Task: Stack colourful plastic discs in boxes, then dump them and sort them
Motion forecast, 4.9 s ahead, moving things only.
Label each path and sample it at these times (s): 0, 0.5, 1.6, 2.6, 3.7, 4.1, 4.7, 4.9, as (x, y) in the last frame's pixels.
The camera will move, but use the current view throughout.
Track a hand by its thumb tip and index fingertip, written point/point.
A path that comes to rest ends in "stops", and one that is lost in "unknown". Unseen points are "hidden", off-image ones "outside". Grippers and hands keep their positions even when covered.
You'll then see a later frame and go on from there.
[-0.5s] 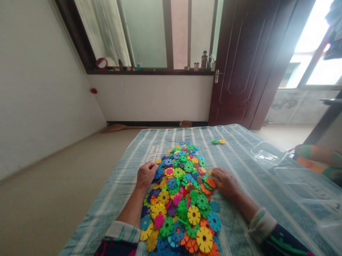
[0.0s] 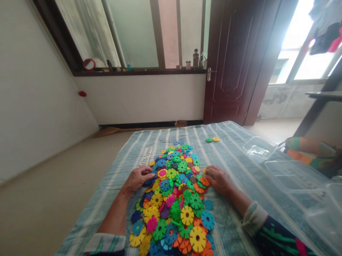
small stack of blue discs: (151, 178) (150, 177) (150, 176) (151, 175) (182, 177) (190, 181) stops
left hand: (155, 175)/(153, 173) (154, 174)/(147, 178) (153, 170)/(151, 170) (155, 173)/(153, 174) (184, 168)/(180, 167) (193, 170)/(189, 171) (196, 173)/(191, 174) (196, 173)/(191, 173)
right hand: (207, 176)/(203, 175) (207, 176)/(204, 175) (207, 177)/(203, 176) (207, 176)/(204, 176) (195, 183)/(193, 176) (188, 190)/(190, 169) (196, 179)/(193, 172) (196, 179)/(194, 173)

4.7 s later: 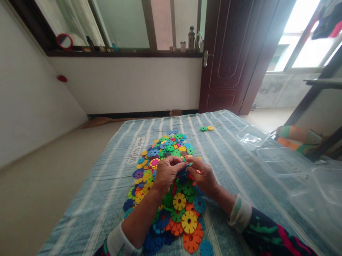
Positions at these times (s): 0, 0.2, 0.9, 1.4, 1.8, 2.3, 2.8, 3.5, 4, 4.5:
small stack of blue discs: (183, 173) (183, 171) (184, 167) (188, 163) (187, 167) (189, 164) (198, 140) (196, 129) (195, 130) (193, 130)
left hand: (188, 162)/(183, 164) (187, 162)/(183, 163) (187, 165)/(187, 159) (186, 162)/(188, 163) (186, 166)/(188, 165) (181, 160)/(179, 159) (134, 155)/(135, 155) (137, 155)/(137, 155) stops
right hand: (188, 169)/(185, 162) (187, 169)/(186, 162) (184, 174)/(180, 160) (188, 166)/(187, 157) (185, 173)/(184, 159) (191, 169)/(185, 163) (198, 144)/(195, 138) (198, 133)/(193, 130) (186, 133)/(183, 131) (167, 147)/(165, 144)

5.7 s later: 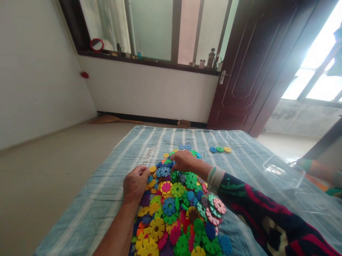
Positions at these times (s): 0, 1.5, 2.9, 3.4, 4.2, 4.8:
blue plastic disc: (173, 164) (211, 148) (215, 148) stops
left hand: (148, 171)/(148, 172) (148, 170)/(148, 171) (149, 171)/(150, 172) (151, 171)/(152, 172) (164, 173)/(160, 172) (165, 169)/(162, 168)
right hand: (173, 170)/(172, 163) (214, 150)/(208, 144) (212, 184)/(207, 176) (214, 190)/(208, 185) (212, 189)/(210, 193) (213, 188)/(209, 192)

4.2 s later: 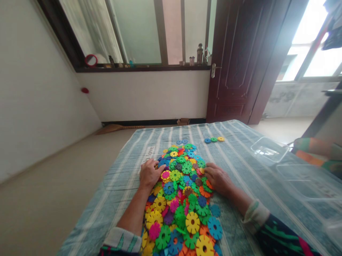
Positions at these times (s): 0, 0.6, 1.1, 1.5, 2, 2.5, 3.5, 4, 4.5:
blue plastic disc: (163, 164) (160, 160) (161, 160) (161, 161) (164, 162) (164, 162) (173, 162) (193, 172) (192, 173)
left hand: (164, 166)/(161, 165) (163, 161)/(161, 161) (164, 161)/(161, 157) (162, 162)/(160, 157) (165, 164)/(164, 157) (164, 164)/(164, 158) (173, 163)/(171, 157) (192, 174)/(194, 169) (190, 174)/(194, 170)
right hand: (205, 173)/(203, 177) (205, 172)/(203, 176) (204, 172)/(204, 176) (205, 171)/(204, 175) (207, 171)/(204, 173) (207, 172)/(204, 174) (201, 170)/(197, 170) (196, 174)/(195, 174) (196, 175)/(196, 177)

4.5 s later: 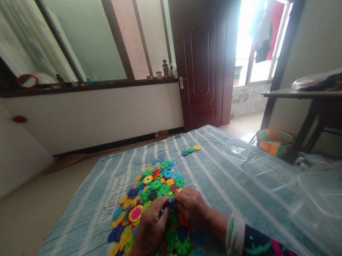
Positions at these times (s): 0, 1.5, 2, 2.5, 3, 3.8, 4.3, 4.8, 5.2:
blue plastic disc: (171, 203) (157, 198) (157, 199) (157, 203) stops
lime green plastic disc: hidden hidden hidden hidden hidden (131, 224) (128, 230) (124, 236) (119, 242)
left hand: (167, 206)/(172, 200) (154, 201)/(155, 195) (155, 202)/(155, 194) (151, 203)/(152, 193) (140, 205)/(144, 202) (130, 231)/(136, 215) (127, 227)/(133, 226) unknown
right hand: (175, 204)/(176, 206) (188, 189)/(185, 192) (190, 187)/(187, 189) (190, 190)/(185, 189) (190, 191)/(187, 191) stops

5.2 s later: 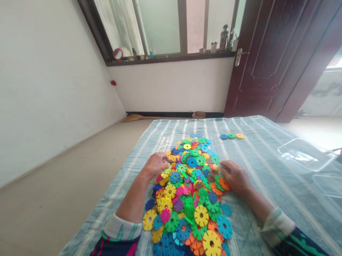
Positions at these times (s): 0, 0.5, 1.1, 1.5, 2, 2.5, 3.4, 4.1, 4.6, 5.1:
lime green plastic disc: (166, 171) (173, 167) (207, 169) (217, 172) (217, 172) (217, 172) (217, 172) (217, 172) hidden hidden
pile of colourful plastic discs: (189, 193) (189, 193) (189, 193) (189, 193) (197, 188) (199, 187) (202, 187) (194, 186) (191, 187) (185, 188)
left hand: (167, 166)/(169, 163) (173, 158)/(173, 155) (203, 165)/(203, 162) (191, 166)/(192, 161) (192, 170)/(195, 159) (190, 188)/(189, 190) (202, 195)/(201, 181) (196, 245)/(199, 197) (199, 221)/(195, 183) (210, 213)/(208, 188)
right hand: (222, 168)/(218, 166) (221, 166)/(217, 167) (205, 175)/(206, 178) (212, 167)/(213, 172) (214, 164)/(214, 170) (215, 163)/(216, 170) (215, 164)/(217, 170) (223, 169)/(229, 177) (201, 160)/(200, 164) (199, 149)/(201, 157)

